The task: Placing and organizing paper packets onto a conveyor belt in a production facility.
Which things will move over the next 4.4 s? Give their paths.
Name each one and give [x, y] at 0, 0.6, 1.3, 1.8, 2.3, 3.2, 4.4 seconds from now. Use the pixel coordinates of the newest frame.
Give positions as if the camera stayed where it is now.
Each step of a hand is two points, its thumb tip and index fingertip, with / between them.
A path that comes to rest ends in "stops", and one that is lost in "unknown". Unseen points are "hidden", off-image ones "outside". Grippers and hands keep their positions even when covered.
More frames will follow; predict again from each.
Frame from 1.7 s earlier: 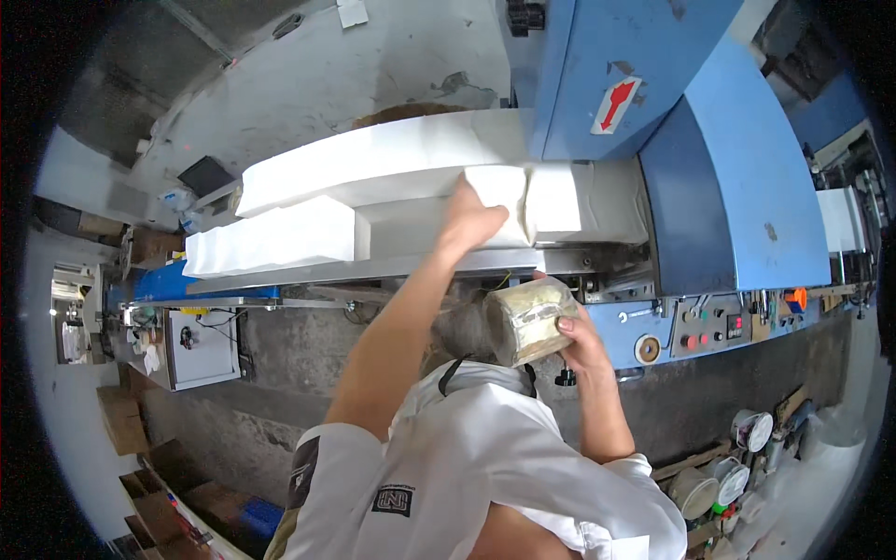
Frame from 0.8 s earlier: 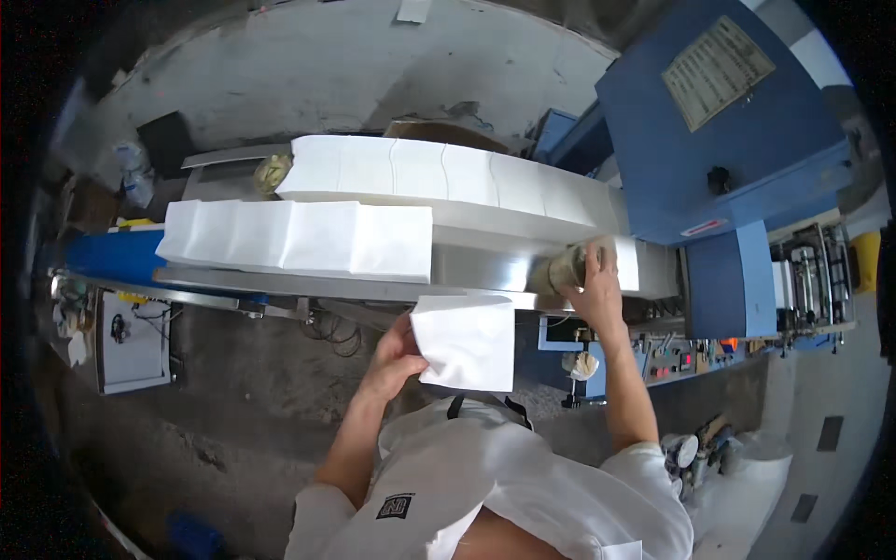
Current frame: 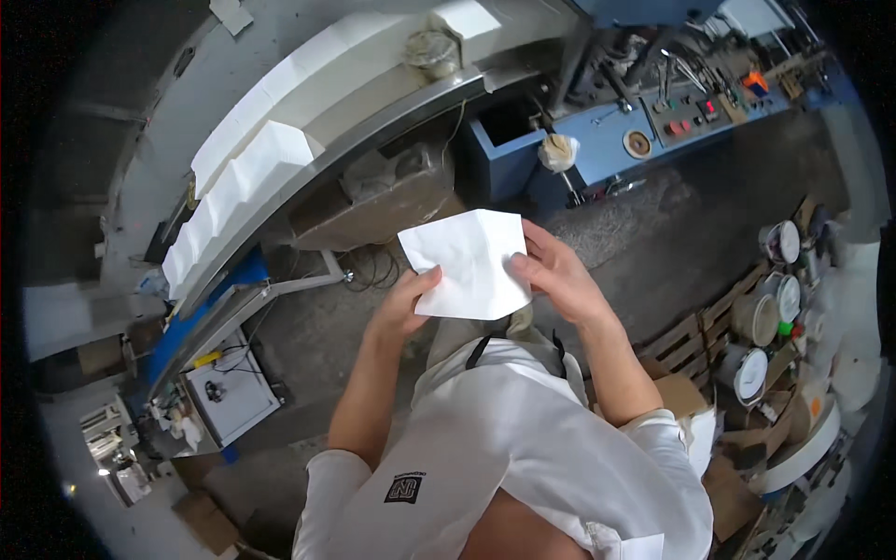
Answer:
white paper packet: [468, 263] [528, 329] [445, 395] [458, 405] [474, 393] [392, 389] [184, 407]
left hand: [442, 272]/[457, 256] [508, 337]/[513, 313] [496, 357]/[480, 352] [511, 361]/[490, 345] [527, 342]/[505, 337] [409, 381]/[405, 346] [181, 432]/[185, 427]
right hand: [515, 261]/[509, 223] [572, 338]/[569, 316] [723, 95]/[726, 92] unknown

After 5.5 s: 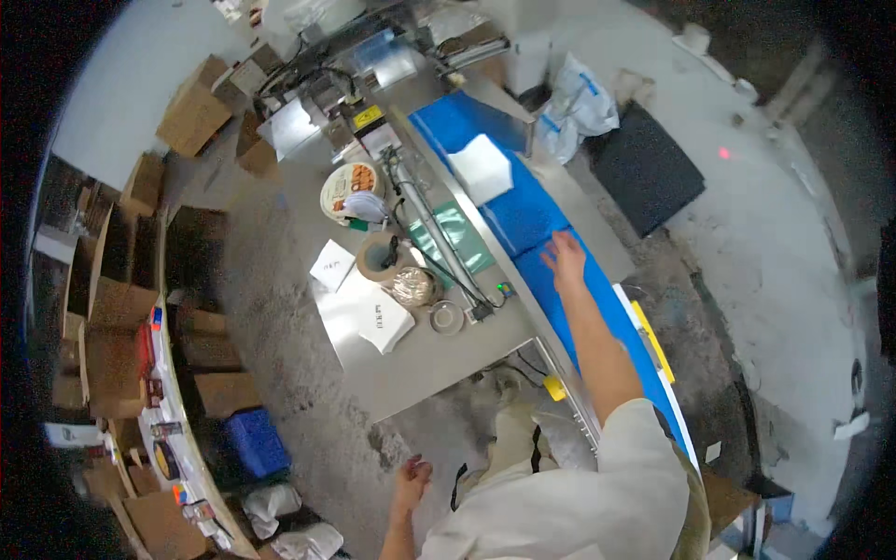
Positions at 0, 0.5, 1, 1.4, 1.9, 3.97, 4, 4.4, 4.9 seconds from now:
white paper packet: outside outside outside outside outside [567, 270] [562, 247] [442, 140] [442, 140]
left hand: [431, 466]/[427, 459] [551, 509]/[554, 503] [683, 540]/[679, 524] [718, 534]/[707, 528] [715, 533]/[705, 524] [446, 466]/[440, 453] [446, 469]/[440, 459] [459, 475]/[455, 465] [492, 477]/[485, 482]
right hand: [559, 236]/[560, 233] [648, 504]/[637, 501] outside outside outside [589, 265]/[588, 253] [580, 239]/[578, 231] [532, 201]/[541, 201] [626, 381]/[621, 374]

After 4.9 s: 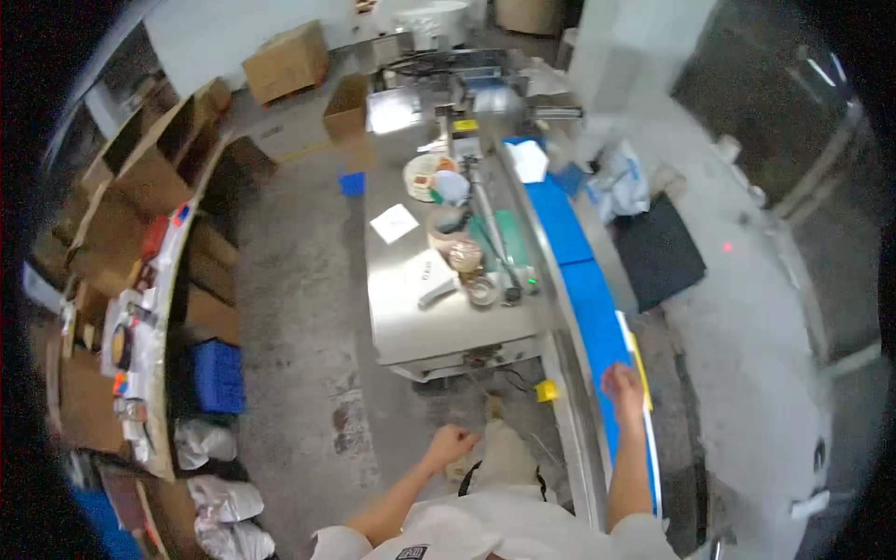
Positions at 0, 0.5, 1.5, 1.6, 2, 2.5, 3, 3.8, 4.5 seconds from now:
white paper packet: outside outside [665, 549] [663, 548] [605, 499] [565, 347] [543, 158] [525, 146] [525, 146]
left hand: [483, 437]/[472, 445] [617, 531]/[613, 520] [660, 555]/[660, 538] [659, 552]/[663, 533] [599, 507]/[602, 480] [544, 350]/[532, 338] [465, 350]/[423, 327] [469, 353]/[428, 333] [558, 428]/[560, 420]
right hand: [624, 369]/[618, 368] outside outside outside [630, 509]/[644, 476] [582, 349]/[585, 328] [551, 167]/[552, 172] [536, 188]/[536, 186] [666, 452]/[662, 453]

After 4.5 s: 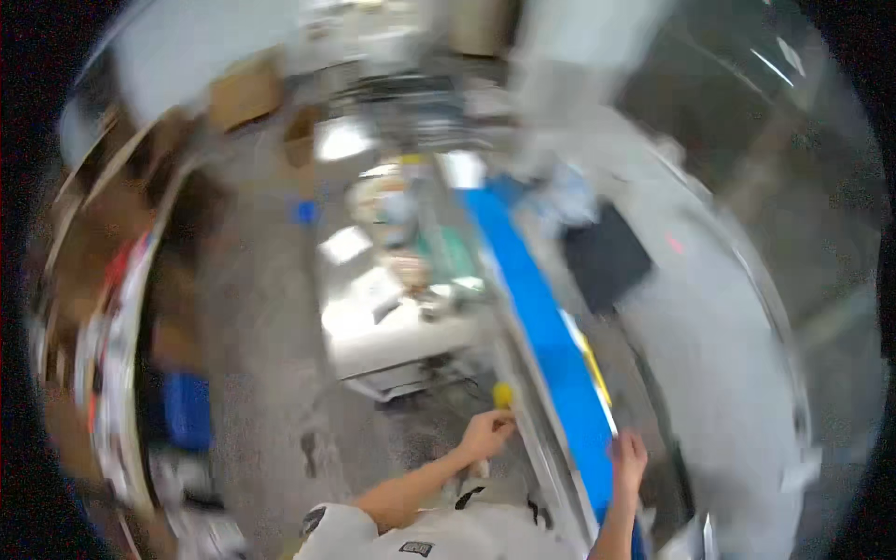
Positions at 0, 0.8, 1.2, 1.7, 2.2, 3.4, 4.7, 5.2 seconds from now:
white paper packet: hidden outside [684, 554] [623, 496] [554, 324] [475, 197] stops
white paper packet: outside outside outside outside hidden hidden outside [666, 523]
left hand: [515, 426]/[515, 420] [661, 555]/[649, 549] [647, 542]/[645, 529] [587, 496]/[589, 473] [455, 364]/[445, 360] [412, 373]/[381, 344] [663, 557]/[653, 552] [633, 514]/[641, 495]
right hand: [628, 436]/[624, 438] outside outside [633, 507]/[633, 466] [564, 337]/[564, 330] [533, 272]/[529, 276] outside [685, 520]/[668, 502]

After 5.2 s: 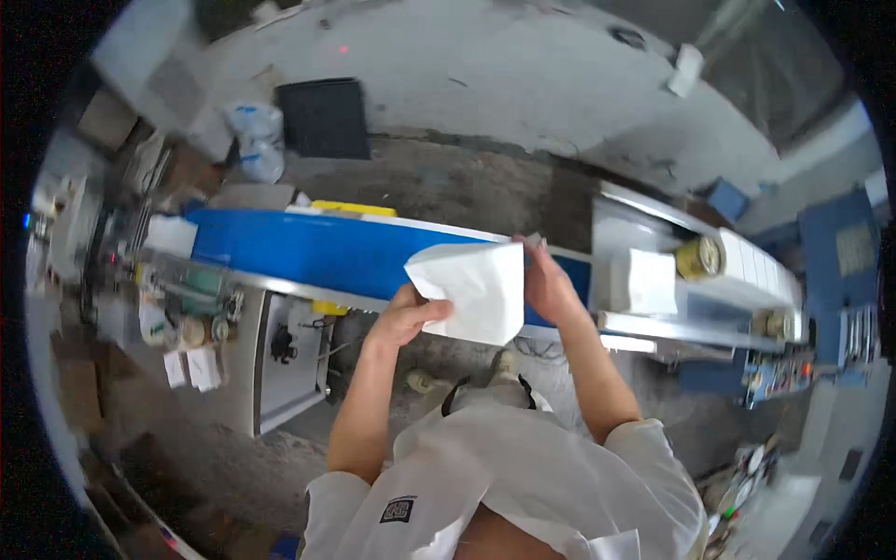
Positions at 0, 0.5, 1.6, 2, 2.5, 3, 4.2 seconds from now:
white paper packet: [472, 290] [304, 325] [213, 241] stops
white paper packet: [650, 281] [650, 281] [650, 281] [650, 281] [650, 281] [627, 278] [299, 266]
left hand: [452, 305]/[456, 273] [284, 342]/[289, 320] [287, 390]/[254, 391] [266, 376]/[256, 379] [463, 313]/[458, 296] [605, 282]/[597, 287] [268, 347]/[266, 339]
right hand: [548, 240]/[518, 238] [303, 314]/[304, 277] [233, 219]/[241, 218] [325, 242]/[330, 243] [552, 264]/[549, 250] [648, 283]/[645, 273] [306, 253]/[312, 231]

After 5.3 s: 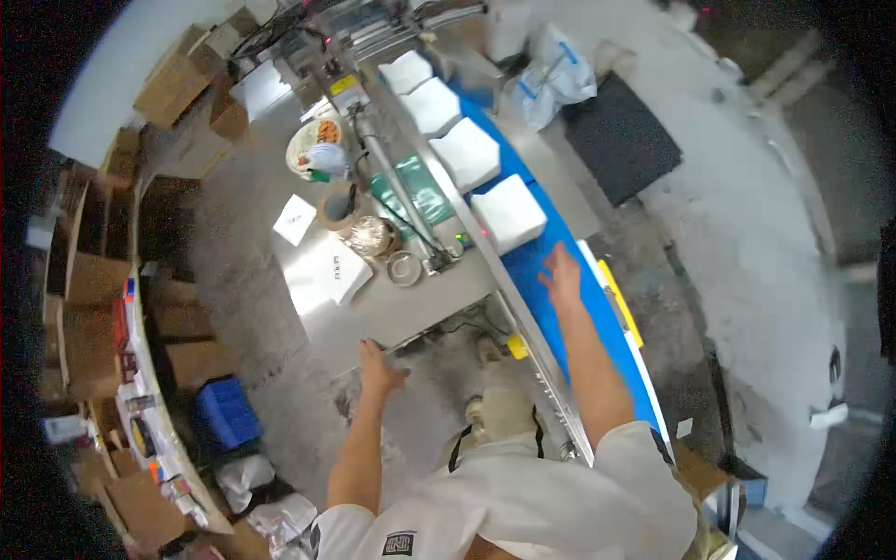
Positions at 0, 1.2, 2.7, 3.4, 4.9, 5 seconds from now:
yellowish tape-wrapped cylindrical weight: [716, 541] [716, 541] outside stops
white paper packet with printed logo: [730, 559] [730, 559] [730, 559] [728, 558] [724, 548] [716, 536]
left hand: [409, 373]/[373, 338] outside [728, 535]/[725, 529] [732, 542]/[729, 529] [725, 527]/[729, 512] [712, 514]/[717, 500]
right hand: [562, 245]/[554, 250] outside outside outside outside outside

